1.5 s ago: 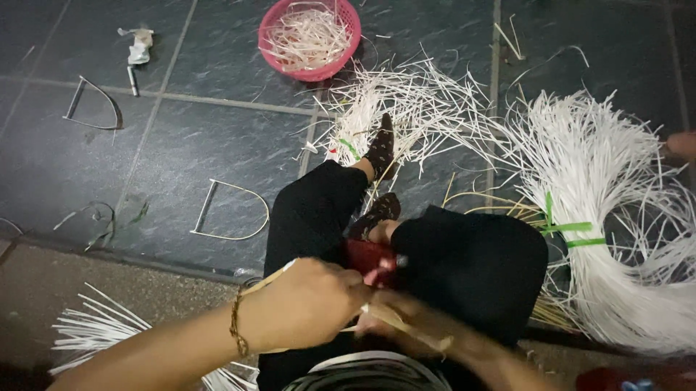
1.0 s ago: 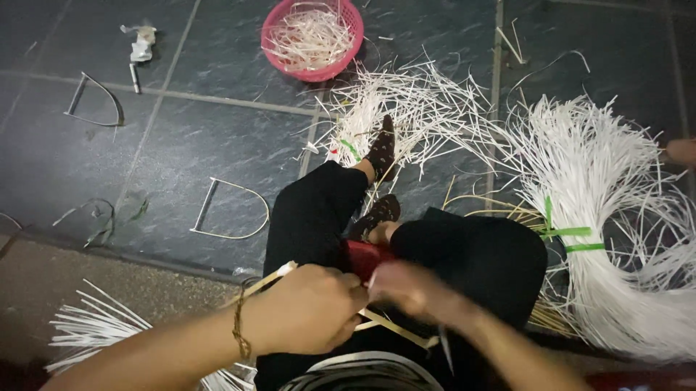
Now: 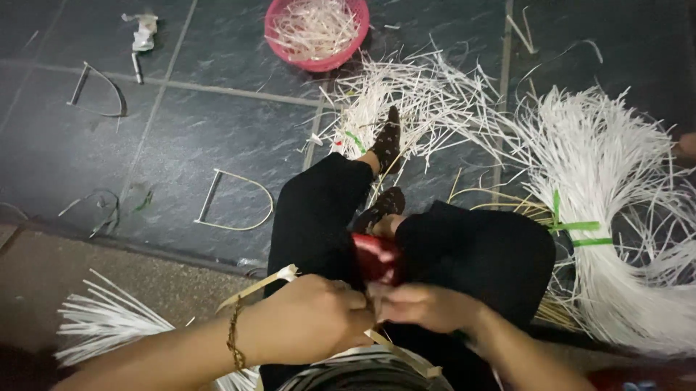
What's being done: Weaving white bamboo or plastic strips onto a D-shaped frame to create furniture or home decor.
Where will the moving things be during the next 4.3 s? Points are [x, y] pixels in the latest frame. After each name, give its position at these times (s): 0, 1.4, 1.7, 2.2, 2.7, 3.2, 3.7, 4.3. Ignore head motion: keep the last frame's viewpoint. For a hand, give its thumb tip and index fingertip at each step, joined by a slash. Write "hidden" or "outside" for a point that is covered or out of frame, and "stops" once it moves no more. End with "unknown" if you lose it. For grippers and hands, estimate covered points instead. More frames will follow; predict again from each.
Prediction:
D-shaped bamboo frame: [370, 335] [366, 317] [361, 312] [355, 321] [346, 305] [334, 302] [333, 304] [316, 304]
white wrapping strip: [375, 304] [386, 294] [368, 321] [380, 315] [384, 310] [364, 322] [372, 310] [365, 300]
left hand: [363, 350]/[349, 331] [360, 330]/[361, 308] [361, 314]/[353, 303] [365, 336]/[362, 324] [350, 309]/[345, 302] [353, 302]/[350, 293] [359, 316]/[358, 303] [357, 304]/[362, 293]
right hand: [382, 310]/[376, 310] [378, 287]/[371, 291] [372, 331]/[357, 335] [384, 313]/[374, 308] [405, 331]/[403, 335] [369, 363]/[356, 364] [385, 299]/[379, 306] [375, 323]/[370, 316]

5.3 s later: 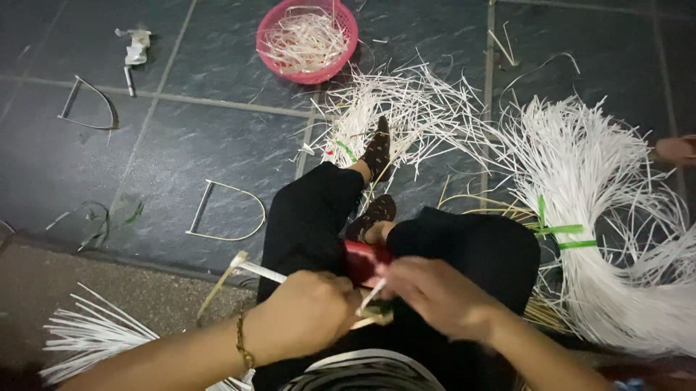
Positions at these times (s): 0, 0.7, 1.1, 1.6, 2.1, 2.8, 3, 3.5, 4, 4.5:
D-shaped bamboo frame: [310, 304] [308, 304] [307, 304] [301, 303] [295, 306] [280, 299] [274, 281] [297, 269] [294, 281] [301, 232]
white wrapping strip: [373, 294] [367, 316] [445, 290] [443, 349] [381, 303] [376, 267] [354, 205] [308, 172] [280, 214] [269, 236]
left hand: [355, 318]/[347, 307] [360, 325]/[357, 313] [360, 329]/[356, 317] [365, 339]/[368, 324] [356, 330]/[350, 320] [354, 313]/[357, 301] [337, 247]/[338, 242] [339, 238]/[341, 238] [341, 263]/[348, 260] [338, 275]/[341, 262]
right hand: [388, 282]/[384, 288] [372, 325]/[364, 323] [374, 343]/[366, 335] [377, 322]/[369, 317] [392, 306]/[401, 316] [383, 270]/[378, 276] [357, 261]/[359, 236] [366, 277]/[362, 267] [345, 280]/[340, 256] [354, 283]/[349, 276]

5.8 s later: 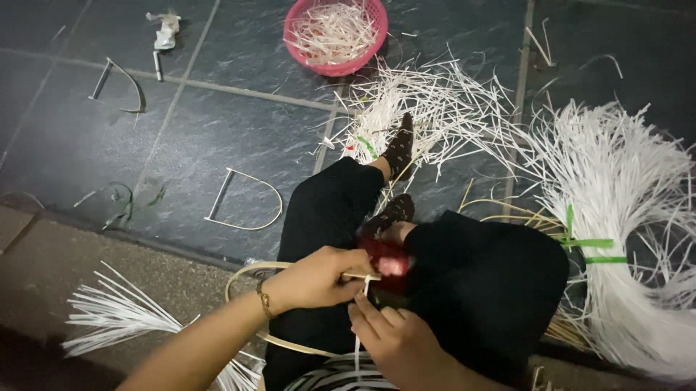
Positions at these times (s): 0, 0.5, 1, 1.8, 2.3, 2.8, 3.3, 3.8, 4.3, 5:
D-shaped bamboo frame: [302, 308] [303, 304] [303, 307] [301, 307] [305, 299] [320, 309] stops
white wrapping strip: [365, 289] [370, 253] [382, 311] [391, 221] [380, 217] [394, 220] [383, 254] [387, 275] [385, 265] [388, 259]
left hand: [362, 288]/[371, 277] [365, 287]/[364, 282] [372, 282]/[375, 270] [370, 282]/[365, 274] [369, 264]/[362, 257] [377, 277]/[370, 268] [372, 279]/[375, 273] [372, 271]/[372, 271] [376, 265]/[374, 269] [380, 271]/[375, 268]
right hand: [356, 336]/[354, 310] [377, 255]/[365, 270] [386, 328]/[388, 323] [381, 261]/[382, 267] [390, 289]/[381, 281] [398, 220]/[389, 212] [400, 248]/[392, 235] [393, 270]/[395, 259] [396, 260]/[396, 249] [392, 259]/[382, 269]

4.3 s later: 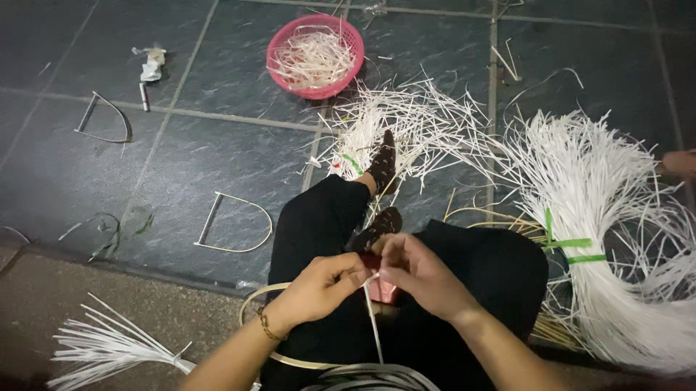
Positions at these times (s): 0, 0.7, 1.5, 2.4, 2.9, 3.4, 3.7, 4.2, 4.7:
D-shaped bamboo frame: [312, 325] [313, 324] [332, 294] [348, 306] [346, 259] [370, 223] [355, 234] [366, 236] [416, 216]
white wrapping strip: [373, 276] [376, 270] [353, 229] [341, 283] [332, 273] [368, 236] [355, 243] [368, 248] [412, 236]
green-handled scissors: hidden hidden hidden hidden outside outside outside outside [538, 377]
left hand: [364, 276]/[362, 280] [368, 282]/[363, 279] [352, 244]/[361, 240] [344, 248]/[352, 240] [313, 220]/[316, 219] [333, 219]/[331, 221] [323, 225]/[319, 228] [335, 231]/[335, 231] [364, 246]/[366, 238]
right hand: [383, 270]/[383, 260] [380, 270]/[371, 281] [366, 245]/[368, 242] [330, 325]/[343, 327] outside outside outside outside [526, 376]/[529, 363]

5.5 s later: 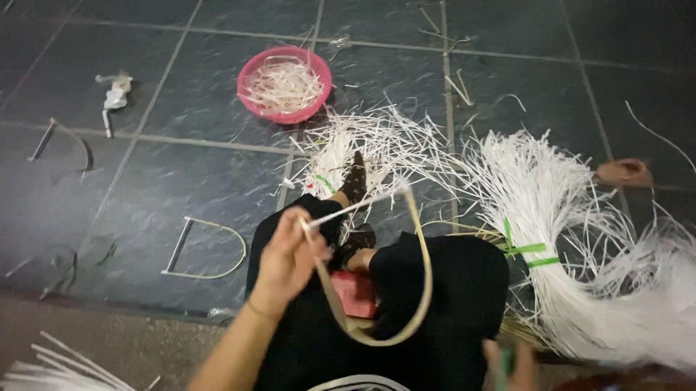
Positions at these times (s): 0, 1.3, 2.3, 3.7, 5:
D-shaped bamboo frame: [372, 263] [196, 227] [220, 229] stops
green-handled scissors: [505, 358] hidden hidden outside outside
curved bamboo strip: hidden hidden [359, 224] [278, 224] [210, 326]
left hand: [297, 223]/[305, 218] [150, 235]/[121, 243] [283, 243]/[271, 218] [278, 237]/[277, 228] [312, 282]/[309, 252]
right hand: [489, 337]/[513, 339] [368, 248]/[366, 244] [367, 243]/[368, 258] outside [350, 243]/[340, 242]

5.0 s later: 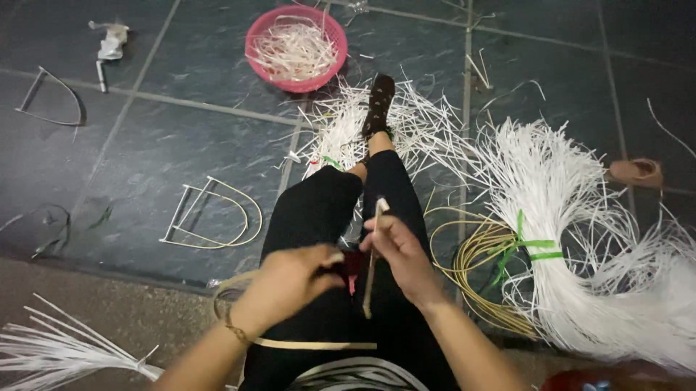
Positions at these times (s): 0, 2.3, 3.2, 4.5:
curved bamboo strip: [234, 326] [355, 344] [254, 289] [259, 352]
short bamboo crosspiece: [373, 258] hidden [406, 239] [416, 297]
left hand: [337, 279]/[333, 247] [308, 209]/[312, 200] [372, 299]/[356, 290] [278, 222]/[289, 212]

